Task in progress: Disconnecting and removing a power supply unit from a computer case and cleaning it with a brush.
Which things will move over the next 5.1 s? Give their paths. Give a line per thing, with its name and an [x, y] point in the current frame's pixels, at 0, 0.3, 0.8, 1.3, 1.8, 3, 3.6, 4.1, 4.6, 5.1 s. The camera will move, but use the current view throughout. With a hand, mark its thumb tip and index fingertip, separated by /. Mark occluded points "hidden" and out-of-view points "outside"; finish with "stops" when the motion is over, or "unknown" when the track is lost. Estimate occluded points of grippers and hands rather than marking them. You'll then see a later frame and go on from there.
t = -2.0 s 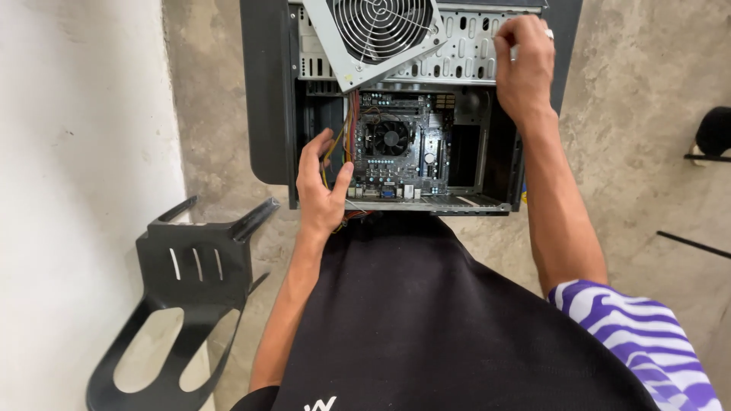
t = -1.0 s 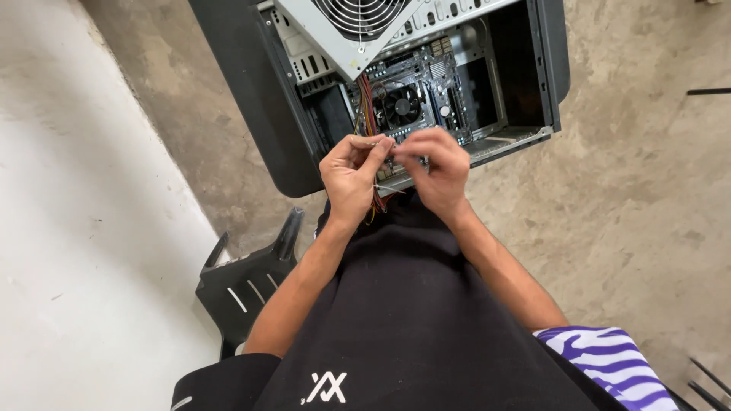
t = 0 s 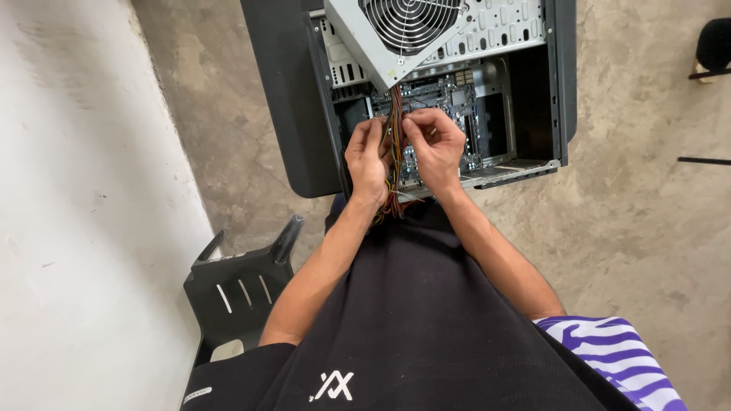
multicolored power cable bundle: [394, 154] [394, 162] [393, 172] [395, 177] [393, 172] stops
left hand: [377, 123]/[385, 119] [392, 122]/[390, 118] [391, 123]/[401, 125] [399, 127]/[407, 124] [400, 119]/[395, 110] [403, 125]/[409, 109] stops
right hand: [405, 119]/[407, 120] [401, 117]/[405, 117] [401, 123]/[403, 123] [402, 130]/[405, 129] [411, 123]/[409, 125] [402, 106]/[422, 115] [409, 121]/[412, 143] [426, 122]/[431, 125] [408, 122]/[406, 145] [408, 124]/[406, 137]

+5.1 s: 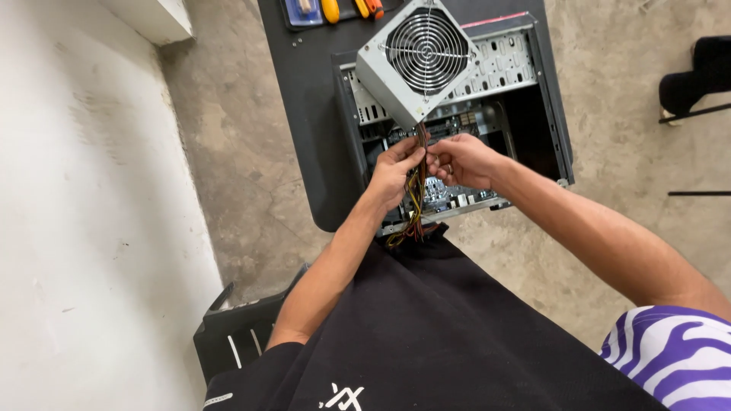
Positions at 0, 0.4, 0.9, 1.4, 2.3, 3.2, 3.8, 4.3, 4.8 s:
left hand: [424, 147]/[423, 135] [421, 150]/[423, 139] [423, 151]/[421, 139] [424, 153]/[424, 141] [418, 153]/[422, 141] [420, 153]/[420, 144] [420, 153]/[422, 150] stops
right hand: [429, 149]/[428, 161] [428, 148]/[431, 151] [426, 153]/[423, 168] [431, 154]/[437, 157] [427, 148]/[436, 147] [432, 142]/[429, 168] [430, 149]/[438, 162] [427, 153]/[439, 157] [431, 149]/[424, 161]

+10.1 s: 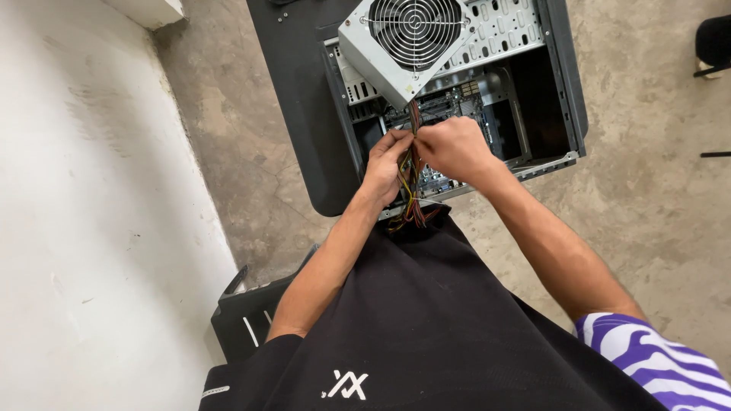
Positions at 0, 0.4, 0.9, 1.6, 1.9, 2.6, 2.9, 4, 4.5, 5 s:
multicolored power cable bundle: [409, 177] [408, 179] [411, 182] [413, 178] [413, 178] [412, 174] [412, 175] [429, 166] [422, 156] [414, 171]
left hand: [410, 135]/[415, 138] [409, 134]/[412, 136] [413, 134]/[417, 136] [420, 136]/[418, 134] [420, 138]/[417, 133] [414, 133]/[412, 130] [415, 132]/[410, 130] [422, 128]/[427, 130] [419, 122]/[428, 127] [413, 136]/[421, 132]
right hand: [419, 142]/[424, 150] [421, 140]/[417, 159] [425, 145]/[426, 150] [421, 150]/[421, 154] [429, 140]/[430, 137] [421, 134]/[421, 130] [418, 136]/[418, 132] [589, 10]/[582, 9] [548, 89]/[568, 65] [543, 125]/[547, 118]

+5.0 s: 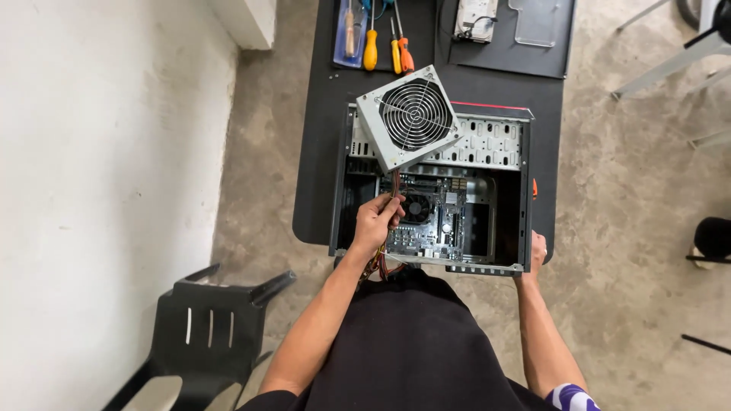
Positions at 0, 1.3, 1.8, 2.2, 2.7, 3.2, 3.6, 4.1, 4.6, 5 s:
multicolored power cable bundle: [386, 228] [391, 233] [391, 232] [387, 224] [376, 221] [372, 214] [376, 216] [372, 219] stops
blue-handled paintbrush: hidden [404, 224] [402, 222] [416, 196] [408, 188] [457, 170] [414, 190] [414, 204] [413, 202] [403, 241]
left hand: [396, 200]/[403, 199] [392, 214]/[395, 188] [394, 216]/[392, 193] [393, 215]/[391, 191] [385, 209]/[381, 191] [381, 208]/[379, 190] [382, 209]/[382, 191] [377, 228]/[373, 209] [373, 221]/[371, 210] [376, 220]/[378, 215]
right hand: [523, 239]/[529, 235] [415, 233]/[407, 229] [417, 223]/[407, 213] [422, 214]/[410, 192] [412, 206]/[404, 183] [439, 189]/[450, 169] [422, 205]/[421, 180] [421, 229]/[420, 210] [423, 228]/[414, 205] [424, 250]/[403, 231]

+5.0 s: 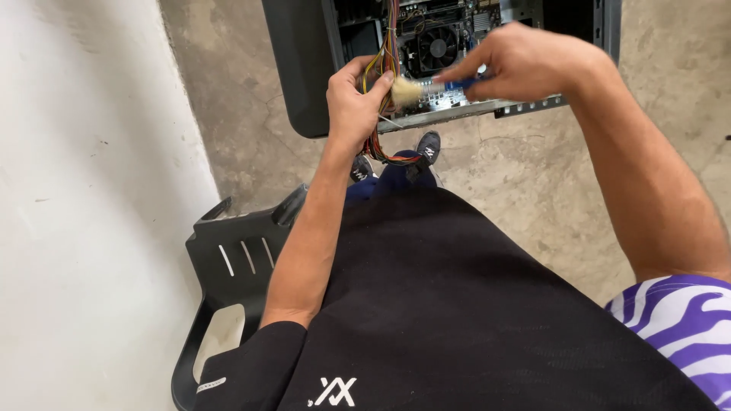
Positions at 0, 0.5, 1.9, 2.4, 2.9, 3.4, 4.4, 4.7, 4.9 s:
multicolored power cable bundle: [383, 78] [387, 85] [392, 97] [389, 87] [392, 90] [394, 85] [405, 85] [408, 90] [398, 86]
blue-handled paintbrush: [434, 88] [420, 99] [378, 36] [372, 146] [415, 214] [421, 0] [437, 64] [437, 58] [447, 30]
left hand: [391, 70]/[391, 63] [389, 107]/[404, 64] [349, 64]/[400, 56] [363, 67]/[400, 61] [396, 79]/[414, 56] [401, 75]/[406, 56] [399, 58]/[394, 55] [408, 76]/[390, 47] [421, 118]/[394, 88]
right hand: [467, 91]/[432, 73] [460, 76]/[417, 79] [412, 81]/[389, 76] [415, 142]/[369, 132] [448, 185]/[410, 190] [464, 54]/[429, 17] [462, 92]/[443, 69] [461, 71]/[441, 52] [465, 52]/[447, 24]

